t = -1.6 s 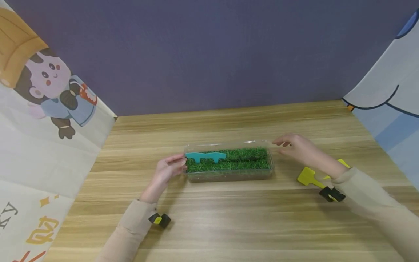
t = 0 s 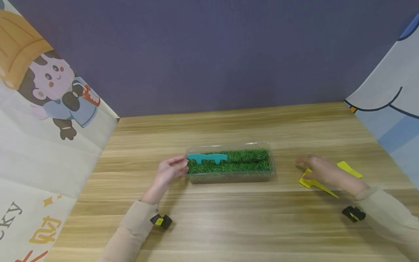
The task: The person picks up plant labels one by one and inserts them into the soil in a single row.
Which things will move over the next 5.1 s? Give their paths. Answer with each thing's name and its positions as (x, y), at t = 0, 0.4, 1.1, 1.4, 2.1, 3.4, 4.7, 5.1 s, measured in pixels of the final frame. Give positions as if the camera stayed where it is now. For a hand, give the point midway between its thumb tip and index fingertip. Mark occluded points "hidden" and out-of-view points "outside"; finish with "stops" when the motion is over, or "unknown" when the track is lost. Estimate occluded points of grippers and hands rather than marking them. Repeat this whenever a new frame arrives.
yellow T-shaped plant label: (312, 181) (312, 181) (310, 181) (310, 181) (311, 176) (290, 152) (253, 149) (244, 150)
right hand: (303, 171) (304, 175) (306, 179) (311, 177) (315, 171) (298, 149) (264, 145) (256, 147)

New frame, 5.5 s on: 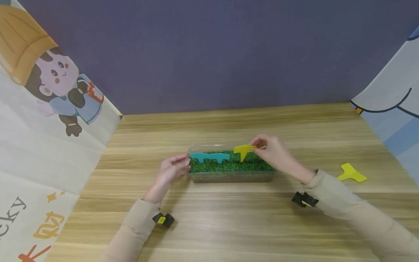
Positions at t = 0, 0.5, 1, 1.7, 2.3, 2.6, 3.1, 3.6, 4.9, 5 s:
right hand: (254, 149) (252, 151) (251, 153) (250, 156) (249, 157) (250, 156) (251, 156) (260, 154) (315, 153) (318, 154)

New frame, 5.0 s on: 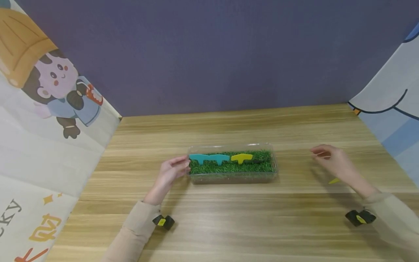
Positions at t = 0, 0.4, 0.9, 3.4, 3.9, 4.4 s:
yellow T-shaped plant label: (346, 176) (346, 176) (346, 176) hidden hidden (334, 159)
right hand: (317, 154) (334, 157) (346, 159) unknown

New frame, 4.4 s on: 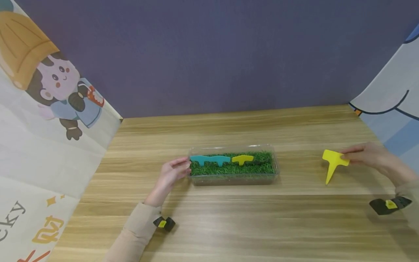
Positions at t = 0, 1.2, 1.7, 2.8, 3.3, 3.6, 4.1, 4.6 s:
yellow T-shaped plant label: (335, 161) (313, 144) (302, 140) (275, 149) (268, 152) (266, 154) (264, 156) (262, 157)
right hand: (342, 157) (325, 139) (316, 135) (286, 145) (279, 149) (276, 151) (274, 154) (272, 156)

